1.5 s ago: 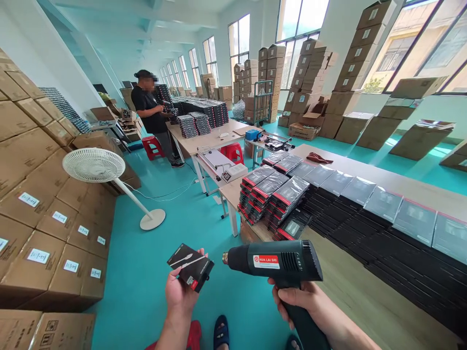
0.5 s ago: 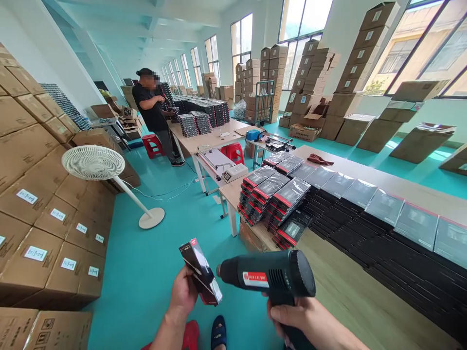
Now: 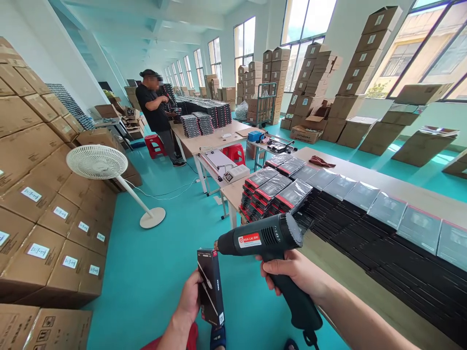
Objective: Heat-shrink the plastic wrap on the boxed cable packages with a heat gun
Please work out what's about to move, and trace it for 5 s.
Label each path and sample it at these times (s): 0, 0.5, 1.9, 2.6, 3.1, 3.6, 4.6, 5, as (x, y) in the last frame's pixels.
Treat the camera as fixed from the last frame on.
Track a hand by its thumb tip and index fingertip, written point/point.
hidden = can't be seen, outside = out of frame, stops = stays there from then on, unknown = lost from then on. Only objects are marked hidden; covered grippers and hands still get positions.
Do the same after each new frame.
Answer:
black heat gun: (266, 238) (271, 297) (257, 267) (262, 237) (265, 232) (256, 262) (253, 266) (266, 262)
plastic-wrapped black cable box: (211, 287) (193, 291) hidden (211, 286) (213, 282) (206, 275) (189, 269) (194, 269)
left hand: (208, 276)/(209, 277) (185, 267)/(198, 263) unknown
right hand: (263, 266)/(259, 261) (284, 342)/(279, 334) (266, 307)/(267, 305) (258, 265)/(256, 260) (257, 259)/(256, 253) (265, 300)/(265, 296) (253, 308)/(257, 313) (258, 292)/(254, 287)

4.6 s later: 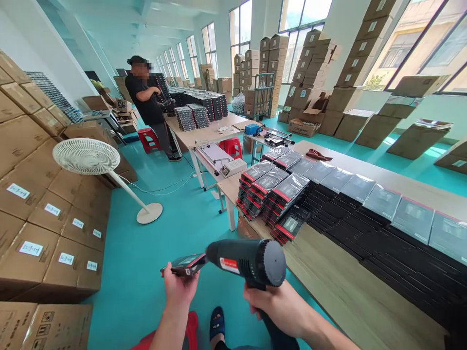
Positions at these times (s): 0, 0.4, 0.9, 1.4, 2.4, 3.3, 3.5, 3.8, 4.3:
black heat gun: (250, 262) (263, 257) (284, 263) (279, 260) (274, 251) (268, 251) (275, 244) (273, 245) (252, 260)
plastic-wrapped black cable box: (186, 265) (191, 265) (186, 259) (190, 261) (208, 263) (202, 260) (204, 261) (205, 261) (194, 263)
left hand: (172, 263)/(183, 254) (175, 263)/(184, 254) (179, 261)/(179, 246) (184, 257)/(186, 251) (197, 272)/(205, 259) stops
right hand: (250, 304)/(254, 308) (255, 287)/(251, 282) (289, 294)/(277, 288) (275, 287)/(270, 281) (267, 286)/(262, 281) (268, 282)/(263, 277) (274, 271)/(269, 267) (272, 274)/(267, 270) (259, 296)/(255, 284)

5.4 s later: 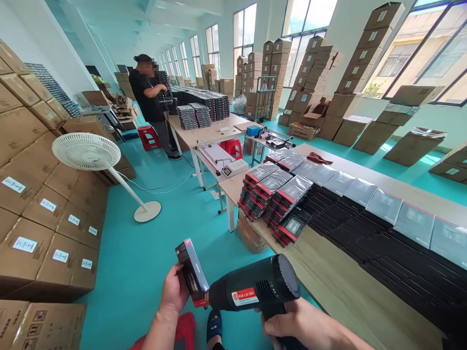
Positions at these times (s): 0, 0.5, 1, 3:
black heat gun: (260, 287) (253, 277) (240, 258) (255, 265)
plastic-wrapped black cable box: (193, 271) (194, 281) (206, 288) (205, 262)
left hand: (185, 262)/(190, 259) (191, 260)/(201, 256) (200, 260)/(210, 259) (205, 265)/(202, 254)
right hand: (273, 335)/(266, 326) (270, 315)/(261, 304) (249, 283)/(246, 275) (264, 297)/(258, 287)

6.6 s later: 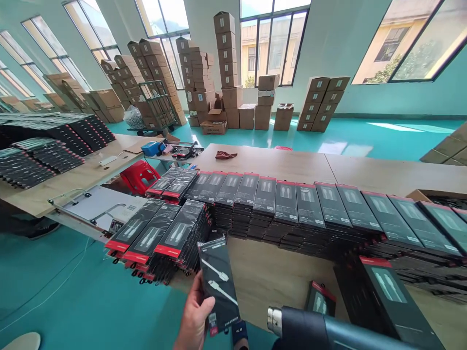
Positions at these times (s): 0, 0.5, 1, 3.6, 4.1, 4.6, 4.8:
black heat gun: hidden hidden (331, 341) hidden outside hidden hidden
plastic-wrapped black cable box: (219, 286) (213, 313) outside outside outside outside outside
left hand: (216, 295)/(211, 270) (218, 318)/(216, 302) outside outside outside outside outside

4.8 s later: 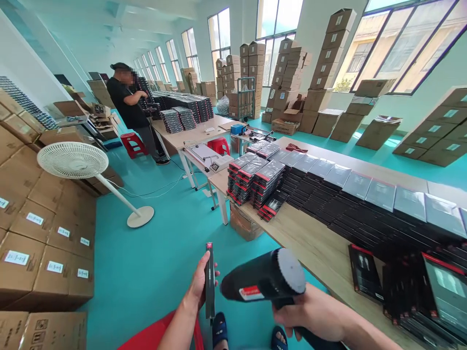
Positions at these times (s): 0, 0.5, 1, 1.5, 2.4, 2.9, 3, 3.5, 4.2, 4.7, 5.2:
black heat gun: (267, 280) (289, 272) (270, 280) (283, 287) (310, 263) (281, 280) (278, 273) (275, 264) (264, 256) (260, 273) (267, 290)
plastic-wrapped black cable box: (210, 281) (217, 280) (209, 271) (202, 264) (231, 283) (231, 282) (230, 280) (228, 281) (225, 279) (221, 274) (203, 263)
left hand: (208, 253)/(216, 260) (206, 259)/(221, 250) unknown
right hand: (283, 323)/(282, 321) (289, 300)/(278, 294) (280, 318)/(275, 313) (285, 332)/(275, 323) (307, 284)/(295, 279) (288, 317)/(284, 313) (287, 314)/(287, 315) (282, 302)/(285, 305) (277, 296)/(273, 288) (276, 313)/(275, 306) (287, 338)/(288, 335)

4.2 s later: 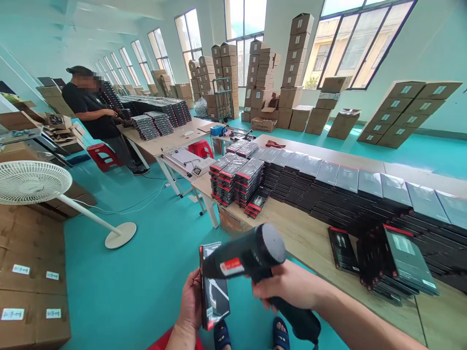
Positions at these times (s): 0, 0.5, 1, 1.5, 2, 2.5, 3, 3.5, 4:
black heat gun: (248, 255) (244, 274) (254, 288) (253, 275) (253, 270) (249, 267) (260, 263) (276, 261) (274, 280)
plastic-wrapped black cable box: (215, 286) (211, 281) (191, 273) (184, 274) (185, 277) (182, 277) (183, 273) (182, 270) (186, 269)
left hand: (206, 267)/(213, 264) (205, 266)/(213, 261) (183, 263)/(192, 253) (175, 265)/(186, 253) (172, 273)/(177, 272) (167, 275)/(175, 264) (168, 274)/(178, 261) (177, 274)/(178, 257) (179, 271)/(178, 262)
right hand: (262, 292)/(258, 285) (262, 310)/(260, 303) (275, 331)/(275, 328) (263, 310)/(258, 298) (250, 316)/(253, 316) (245, 312)/(247, 317) (261, 294)/(254, 288) (279, 291)/(270, 286) (277, 315)/(275, 317)

